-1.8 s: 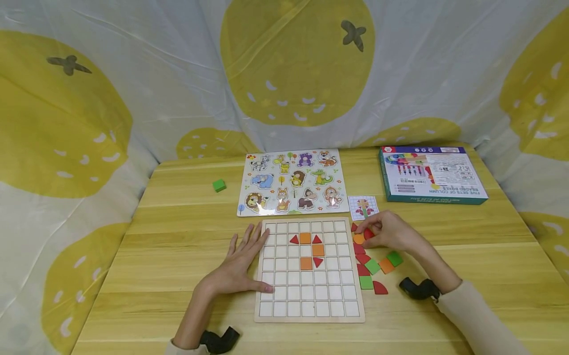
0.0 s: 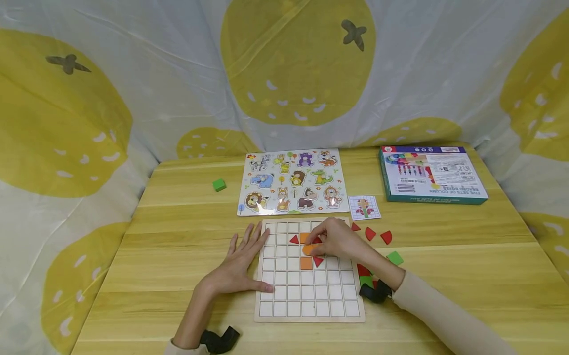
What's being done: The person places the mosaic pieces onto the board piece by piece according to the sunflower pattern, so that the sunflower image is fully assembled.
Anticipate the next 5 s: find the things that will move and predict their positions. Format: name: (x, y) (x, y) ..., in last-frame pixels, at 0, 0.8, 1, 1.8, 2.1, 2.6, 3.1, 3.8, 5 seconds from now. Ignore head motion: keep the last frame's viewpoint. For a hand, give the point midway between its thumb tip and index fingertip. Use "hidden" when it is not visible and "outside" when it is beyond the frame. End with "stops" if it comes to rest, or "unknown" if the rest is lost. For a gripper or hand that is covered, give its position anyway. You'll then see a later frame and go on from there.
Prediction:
orange square tile: (386, 266) (386, 266) (386, 266) (386, 266) (386, 266) (381, 254) (379, 250) (363, 241) (296, 250)
right hand: (302, 252) (308, 245) (328, 238) (368, 251) (375, 262) (378, 257) (376, 253) (359, 244) (290, 254)

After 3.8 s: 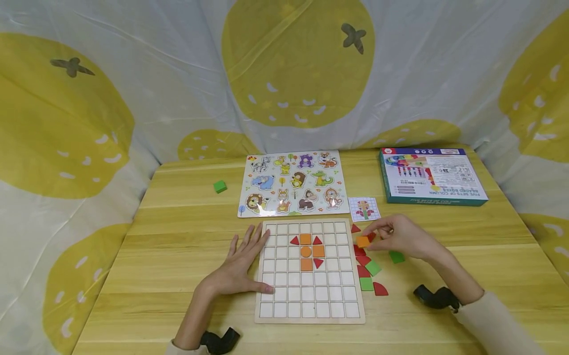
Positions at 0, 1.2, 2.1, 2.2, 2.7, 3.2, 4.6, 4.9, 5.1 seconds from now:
orange square tile: (363, 242) (297, 251) stops
right hand: (359, 245) (291, 255) (288, 253) (290, 252) (330, 245) (353, 241) (351, 231) (354, 234) (355, 235)

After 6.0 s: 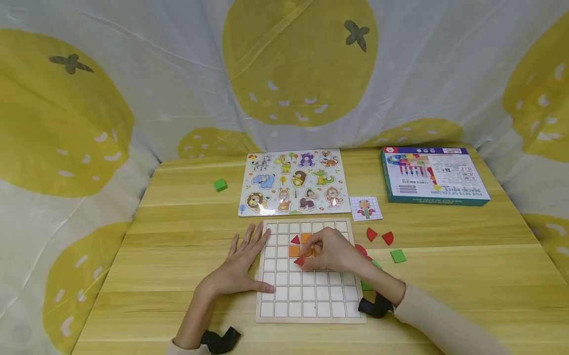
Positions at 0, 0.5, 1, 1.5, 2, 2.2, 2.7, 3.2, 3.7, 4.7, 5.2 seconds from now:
green square tile: (376, 263) (376, 263) (376, 263) (376, 263) (376, 263) (376, 263) (376, 263) (375, 267) (375, 267) (365, 245) (312, 276)
right hand: (296, 265) (290, 268) (289, 267) (289, 267) (303, 258) (324, 250) (368, 258) (373, 266) (374, 267) (362, 252) (309, 279)

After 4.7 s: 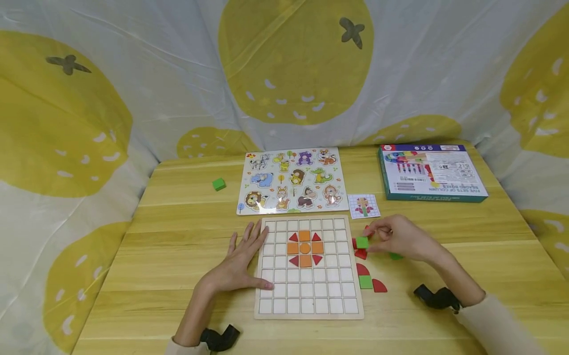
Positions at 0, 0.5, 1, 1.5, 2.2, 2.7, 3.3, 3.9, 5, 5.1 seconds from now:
green square tile: (362, 242) (309, 274) stops
red quarter-circle tile: (369, 231) (369, 231) (369, 231) (369, 231) (370, 233) (370, 233) (369, 231) (323, 268) (320, 275) (320, 275)
right hand: (359, 249) (306, 277) (302, 277) (301, 277) (362, 237) (365, 234) (365, 234) (318, 272) (315, 278) (314, 278)

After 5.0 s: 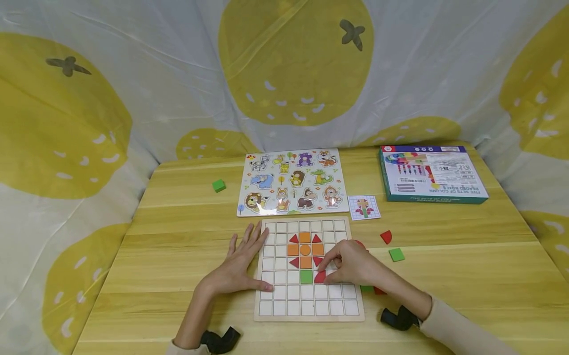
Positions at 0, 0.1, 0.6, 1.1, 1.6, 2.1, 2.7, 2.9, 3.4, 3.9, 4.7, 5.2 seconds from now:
red quarter-circle tile: (360, 244) (360, 244) (360, 244) (360, 244) (360, 244) (363, 240) (366, 244) (364, 242) (366, 239) (364, 240) (334, 276) (332, 277)
red quarter-circle tile: (362, 255) (362, 255) (362, 255) (362, 255) (362, 255) (367, 249) (371, 254) (372, 255) stops
right hand: (315, 279) (315, 279) (315, 279) (349, 247) (358, 243) (360, 242) (360, 247) (358, 246) (358, 242) (356, 247) (325, 278) (323, 279)

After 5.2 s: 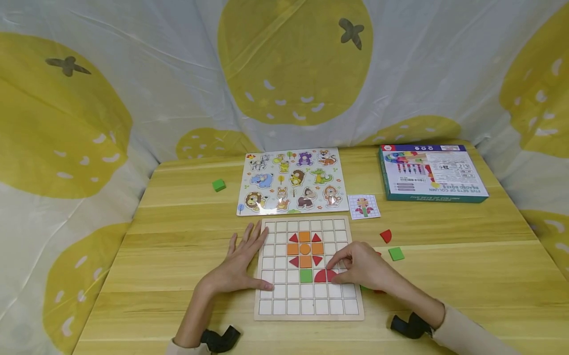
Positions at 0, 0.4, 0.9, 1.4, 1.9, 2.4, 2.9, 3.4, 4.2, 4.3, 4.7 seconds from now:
green square tile: (396, 253) (396, 253) (396, 253) (396, 253) (396, 253) (394, 252) (366, 251) (311, 290) stops
right hand: (323, 278) (324, 277) (326, 274) (379, 251) (394, 255) (394, 254) (365, 256) (311, 292) (303, 295) stops

